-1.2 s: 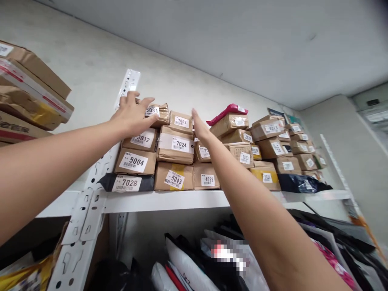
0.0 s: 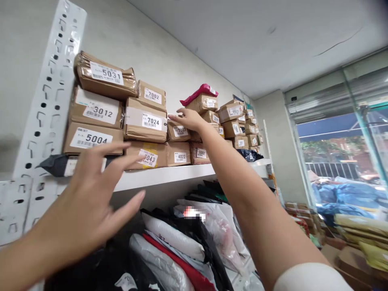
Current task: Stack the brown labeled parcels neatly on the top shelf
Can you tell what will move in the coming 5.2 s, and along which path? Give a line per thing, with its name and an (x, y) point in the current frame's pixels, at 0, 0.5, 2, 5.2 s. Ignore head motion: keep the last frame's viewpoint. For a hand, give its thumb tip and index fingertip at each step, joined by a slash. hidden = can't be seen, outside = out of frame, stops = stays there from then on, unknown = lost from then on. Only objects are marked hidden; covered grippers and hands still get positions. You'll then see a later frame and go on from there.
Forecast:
right hand: (169, 115)/(176, 115) (204, 148)/(201, 121) outside unknown

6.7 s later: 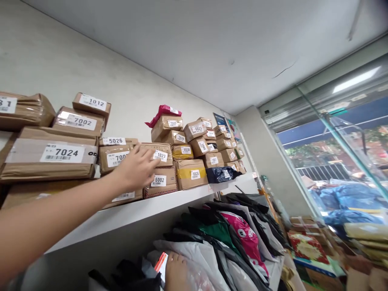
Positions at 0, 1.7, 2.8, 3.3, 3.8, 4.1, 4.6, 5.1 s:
brown parcel 1023: (158, 154) (171, 154) stops
pink mailer 1021: (165, 113) hidden (145, 111) (139, 110) (122, 107) stops
brown parcel 7028: (168, 125) hidden (147, 129) (142, 127) (127, 126) stops
right hand: (168, 275)/(168, 255) (197, 195)/(191, 193) (196, 195)/(190, 192) (196, 194)/(191, 192) (198, 193)/(192, 192) (197, 194)/(191, 192) (197, 195)/(190, 192) (187, 134)/(196, 117)

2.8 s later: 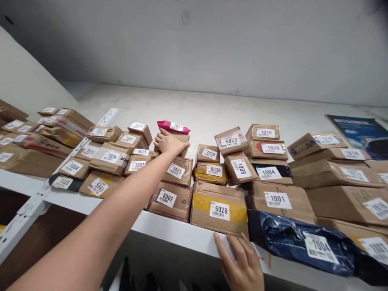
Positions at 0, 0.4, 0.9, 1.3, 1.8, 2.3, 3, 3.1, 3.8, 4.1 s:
pink mailer 1021: (173, 127) (169, 127) (158, 126) (156, 125) stops
brown parcel 7028: (176, 142) (172, 141) (160, 141) (159, 140) (154, 140) stops
brown parcel 7020: (209, 154) (209, 154) (209, 154) (209, 154) (210, 154) (198, 151) (180, 146) stops
brown parcel 6023: (230, 141) (230, 141) (230, 141) (230, 141) (230, 141) (227, 139) (245, 138) (245, 135) (320, 140) (326, 148)
brown parcel 1008: (240, 168) (240, 168) (240, 168) (240, 168) (240, 168) (240, 168) (240, 168) (240, 167) (225, 143) (208, 153)
left hand: (188, 144)/(160, 129) (185, 140)/(155, 130) (174, 140)/(144, 129) (172, 140)/(141, 127) (221, 160)/(207, 146) unknown
right hand: (226, 248)/(215, 236) (227, 246)/(216, 236) (228, 247)/(216, 236) (228, 248)/(215, 235) (227, 249)/(213, 234) (215, 147)/(231, 124) (233, 137)/(250, 126) (239, 134)/(258, 124) (359, 135)/(355, 141) (366, 139)/(368, 149)

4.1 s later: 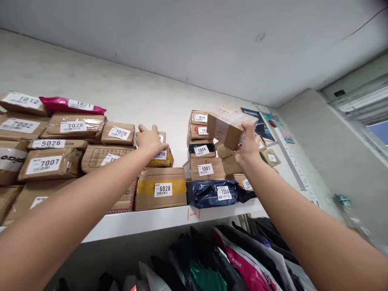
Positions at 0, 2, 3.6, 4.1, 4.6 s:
brown parcel 6023: (230, 129) (158, 125) stops
right hand: (245, 121)/(247, 128) (145, 136)/(172, 120) (224, 201)/(237, 181) (215, 203)/(226, 182) (230, 181)/(240, 173)

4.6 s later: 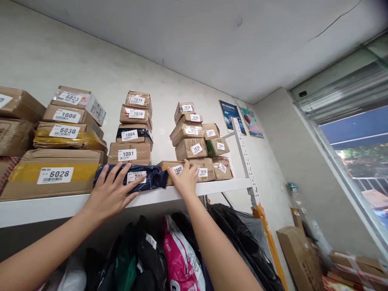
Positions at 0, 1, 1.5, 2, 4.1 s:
yellow-taped brown parcel 1007: (174, 171) (175, 172) (188, 169) (151, 145) hidden
left hand: (136, 191)/(144, 177) (152, 158)/(127, 134) (166, 187)/(161, 151) (148, 178)/(156, 135) (81, 178)/(83, 143)
right hand: (171, 168)/(186, 161) (164, 163)/(186, 162) (180, 159)/(201, 153) (140, 160)/(210, 118) (184, 234)/(191, 229)

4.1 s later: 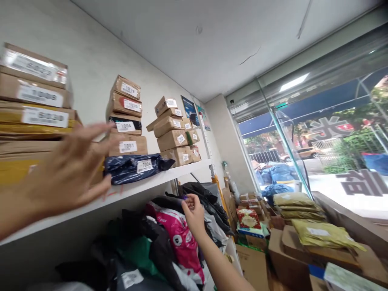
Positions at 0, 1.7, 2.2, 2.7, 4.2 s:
small brown parcel 1018: (167, 105) (162, 99) (158, 97) (165, 100) (172, 94)
brown parcel 1022: (195, 154) (186, 156) (181, 157) stops
brown parcel 1010: (181, 156) (168, 160) (161, 162) (174, 158) (174, 158)
green-taped brown parcel 1024: (193, 137) (184, 136) (178, 136) stops
brown parcel 1025: (187, 125) (178, 122) stops
left hand: (110, 168)/(117, 132) (178, 171)/(172, 160) (174, 174)/(166, 163) (176, 135)/(168, 120) (176, 99)/(167, 81)
right hand: (184, 201)/(187, 197) (189, 146)/(188, 150) (184, 148)/(184, 154) (184, 152)/(186, 155) (187, 151)/(188, 156)

